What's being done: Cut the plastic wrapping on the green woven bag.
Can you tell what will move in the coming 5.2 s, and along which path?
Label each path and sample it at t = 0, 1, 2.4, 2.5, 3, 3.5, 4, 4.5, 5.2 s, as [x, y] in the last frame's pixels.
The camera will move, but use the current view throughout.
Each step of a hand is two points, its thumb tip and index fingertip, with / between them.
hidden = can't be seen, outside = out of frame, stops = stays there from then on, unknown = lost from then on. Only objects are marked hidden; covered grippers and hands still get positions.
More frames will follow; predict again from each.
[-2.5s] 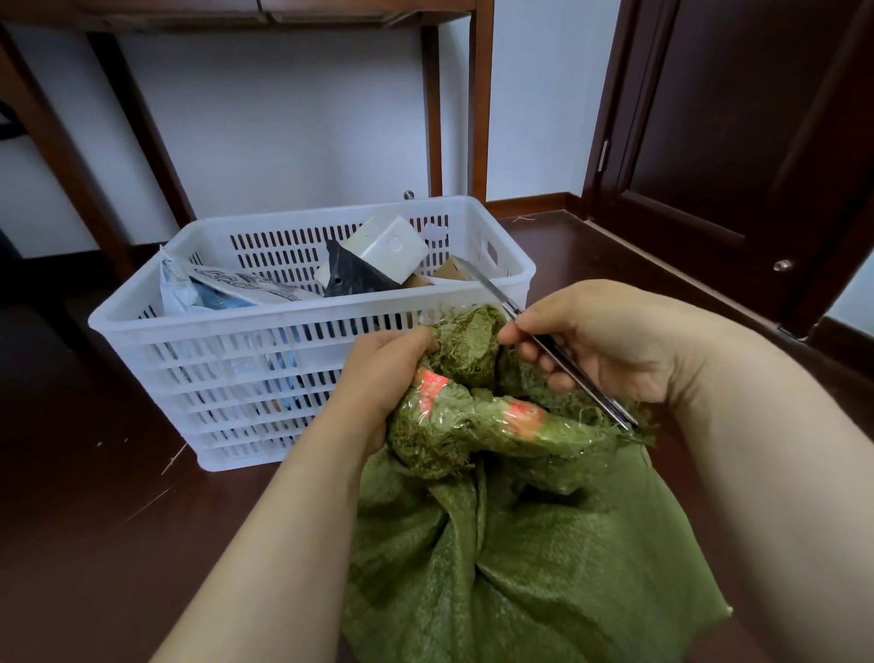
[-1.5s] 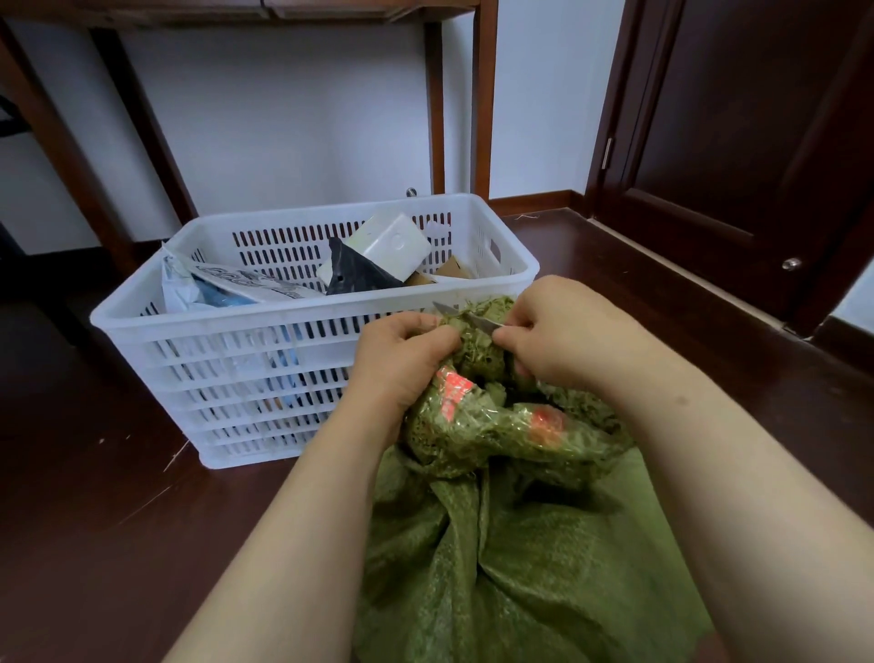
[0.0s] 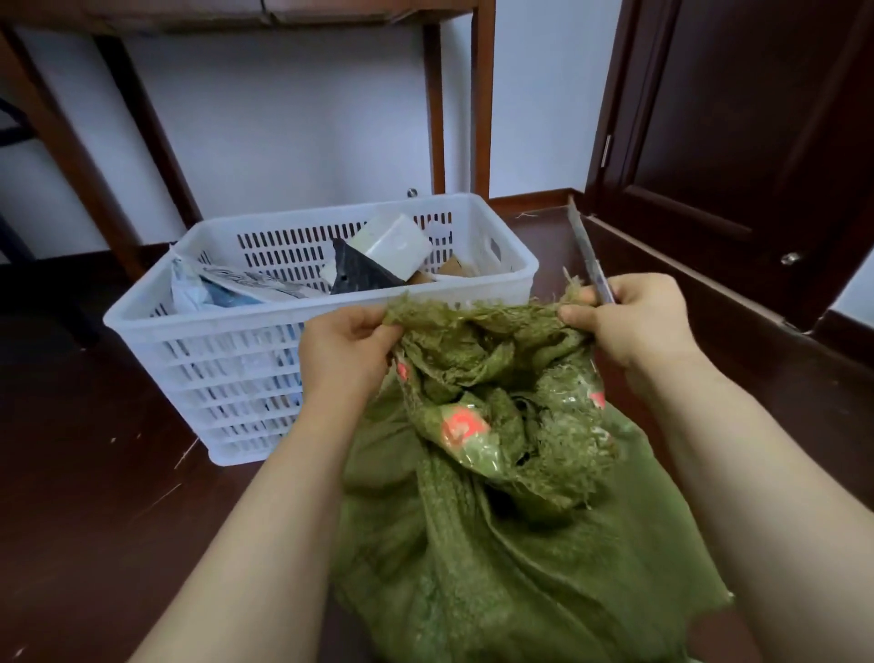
green woven bag: [512, 485] [513, 486] [495, 490] [493, 490] [482, 490] [482, 492] [490, 490] [498, 501] [499, 497]
knife with black handle: [599, 283] [580, 303] [472, 321] [461, 319] [448, 317] [447, 314] [490, 350] [518, 312] [569, 279]
left hand: [400, 319]/[408, 314] [472, 366]/[432, 300] [416, 316]/[412, 324] [413, 313]/[409, 314] [414, 299]/[412, 298] [430, 314]/[435, 316] [417, 313]/[419, 320] [461, 332]/[453, 322] [486, 282]/[471, 322]
right hand: [546, 315]/[561, 311] [552, 325]/[549, 326] [453, 320]/[468, 359] [453, 318]/[471, 358] [451, 329]/[468, 349] [463, 341]/[465, 350] [458, 323]/[460, 357] [474, 320]/[482, 321] [512, 296]/[523, 279]

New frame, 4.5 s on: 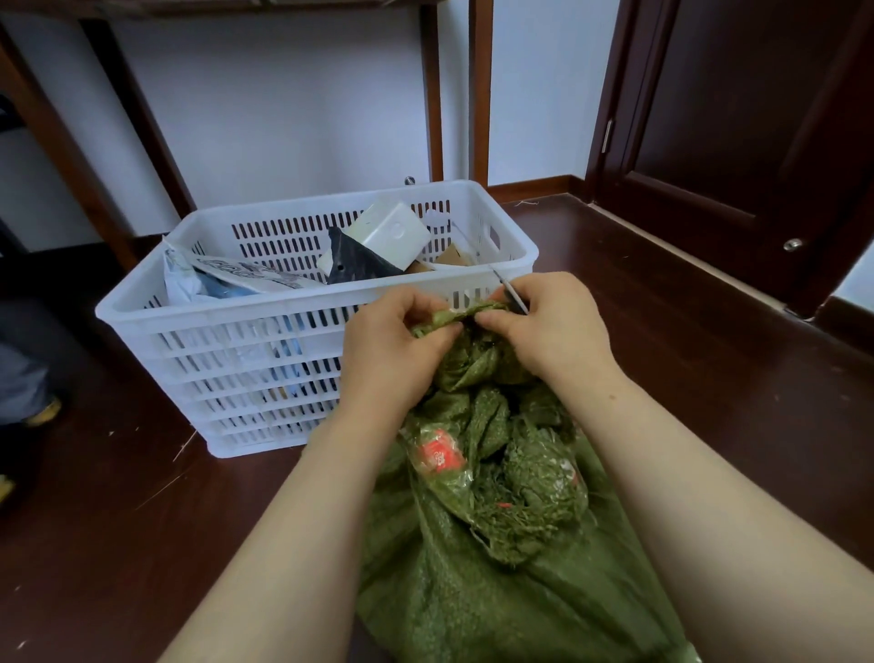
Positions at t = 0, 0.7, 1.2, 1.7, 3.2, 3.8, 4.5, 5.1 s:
green woven bag: [498, 492] [499, 488] [508, 480] [500, 478] [508, 470] [508, 474] [494, 477] [512, 476]
knife with black handle: [519, 301] [571, 266] [557, 269] [552, 258] [574, 254] [536, 286] [477, 300] [550, 261]
left hand: [461, 321]/[452, 312] [486, 269]/[470, 311] [482, 322]/[461, 271] [460, 280]/[452, 303] [517, 352]/[484, 246] [464, 305]/[460, 292] [414, 336]/[415, 302] [470, 344]/[450, 315]
right hand: [474, 309]/[482, 310] [513, 285]/[524, 267] [493, 283]/[488, 280] [468, 292]/[487, 280] [502, 275]/[509, 268] [462, 316]/[474, 305] [459, 357]/[459, 367] [503, 288]/[504, 285]

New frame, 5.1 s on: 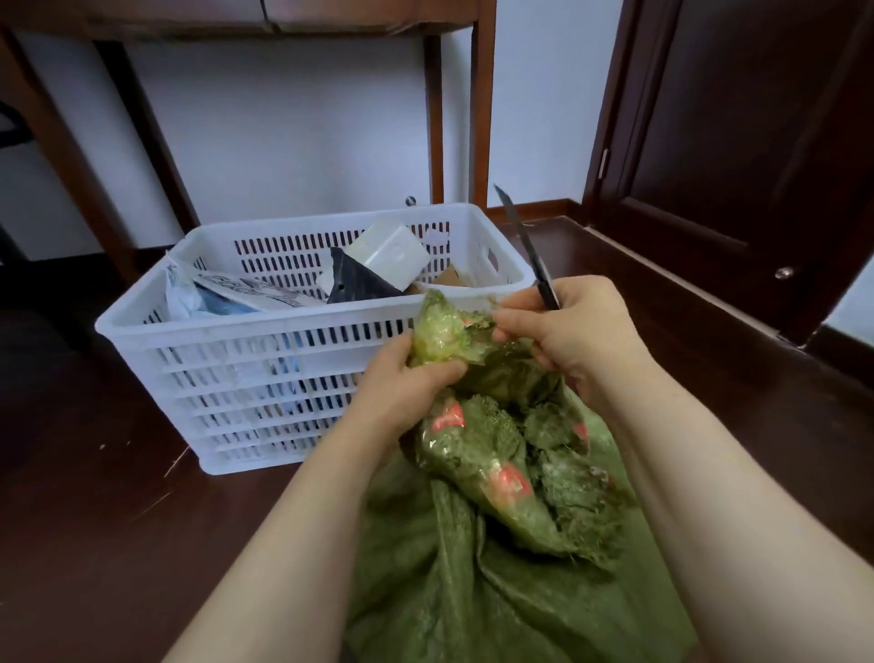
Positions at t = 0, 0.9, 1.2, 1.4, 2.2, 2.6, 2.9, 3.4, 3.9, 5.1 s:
green woven bag: [505, 503] [504, 517] [502, 514] [489, 512] [490, 508] [487, 501] [474, 502] [471, 502] [469, 506] [465, 507]
knife with black handle: [545, 290] [535, 294] [538, 303] [497, 310] [544, 307] [497, 370] [449, 327] [479, 368] [472, 377] [508, 350]
left hand: [466, 368]/[447, 338] [490, 341]/[473, 336] [495, 323]/[471, 330] [409, 305]/[419, 323] [446, 365]/[427, 340] [434, 336]/[413, 322] [412, 323]/[405, 314] [432, 335]/[437, 314] [422, 331]/[424, 308] [435, 307]/[444, 332]
right hand: [499, 314]/[500, 312] [516, 343]/[497, 343] [478, 348]/[483, 330] [443, 338]/[453, 339] [477, 325]/[487, 310] [461, 322]/[448, 356] [439, 318]/[435, 354] [453, 337]/[463, 371] [438, 340]/[449, 372] [461, 306]/[464, 326]

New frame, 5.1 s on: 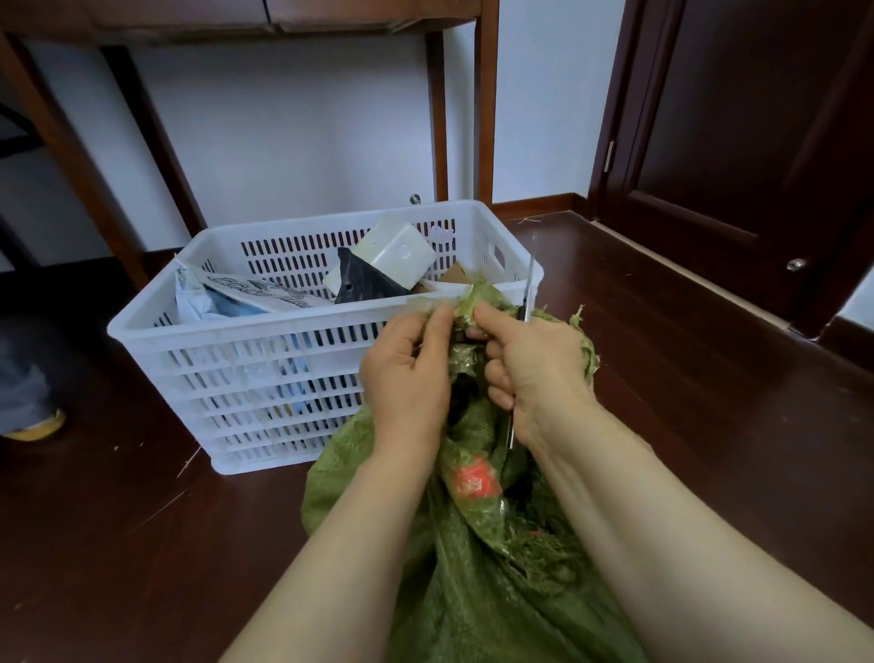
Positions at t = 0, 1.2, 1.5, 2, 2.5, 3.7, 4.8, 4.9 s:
green woven bag: [481, 506] [496, 507] [493, 512] [503, 521] [479, 512] [503, 497] [512, 488] [521, 490]
knife with black handle: [520, 349] [541, 327] [502, 327] [436, 399] [510, 318] [555, 297] [566, 291] [568, 300]
left hand: [446, 307]/[456, 331] [468, 315]/[477, 320] [443, 324]/[447, 357] [413, 392]/[400, 386] [393, 333]/[403, 354] [474, 296]/[475, 327] [442, 273]/[480, 301] [469, 324]/[471, 312]
right hand: [472, 305]/[476, 325] [495, 282]/[494, 333] [456, 322]/[455, 365] [404, 383]/[421, 431] [464, 322]/[470, 345] [492, 323]/[518, 328] [513, 315]/[523, 313] [513, 316]/[522, 318]

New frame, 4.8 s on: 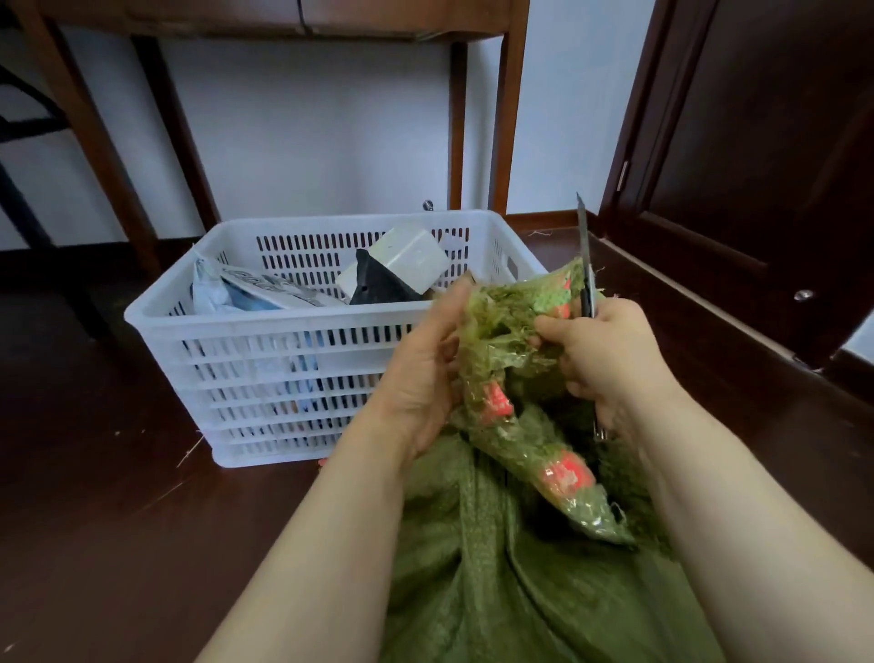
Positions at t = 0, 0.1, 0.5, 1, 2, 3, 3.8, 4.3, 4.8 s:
green woven bag: [526, 499] [534, 502] [530, 506] [530, 503] [526, 520] [535, 536] [510, 533] [510, 530] [523, 512]
knife with black handle: [590, 308] [592, 316] [563, 325] [530, 339] [519, 350] [566, 344] [517, 335] [476, 383] [525, 301]
left hand: [471, 282]/[503, 311] [491, 333]/[494, 322] [478, 335]/[459, 318] [466, 325]/[452, 311] [463, 343]/[471, 337] [533, 349]/[508, 325] [430, 317]/[439, 344] [389, 379]/[382, 376] [422, 250]/[438, 299]
right hand: [535, 328]/[546, 327] [535, 328]/[545, 331] [543, 290]/[536, 345] [523, 342]/[531, 368] [514, 350]/[525, 379] [519, 296]/[551, 342] [468, 348]/[485, 354] [428, 405]/[443, 415] [454, 351]/[500, 341]

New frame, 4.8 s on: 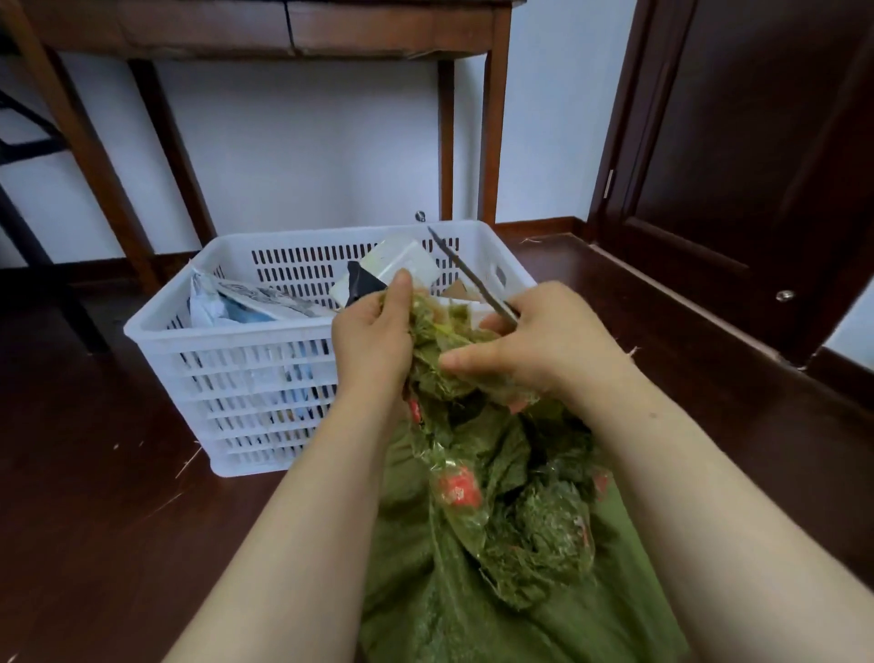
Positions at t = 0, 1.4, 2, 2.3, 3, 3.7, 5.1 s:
green woven bag: [503, 506] [504, 496] [505, 499] [502, 497] [500, 502] [477, 502] [464, 508]
knife with black handle: [500, 309] [525, 324] [493, 363] [504, 392] [501, 387] [493, 356] [483, 366]
left hand: [405, 263]/[422, 309] [435, 368]/[419, 344] [421, 356]/[404, 332] [419, 354]/[405, 330] [422, 350]/[405, 327] [455, 367]/[443, 345] [336, 376]/[365, 375]
right hand: [435, 357]/[479, 347] [499, 292]/[481, 316] [470, 355]/[463, 377] [467, 371]/[457, 395] [473, 366]/[461, 390] [481, 334]/[473, 362] [439, 406]/[459, 381]

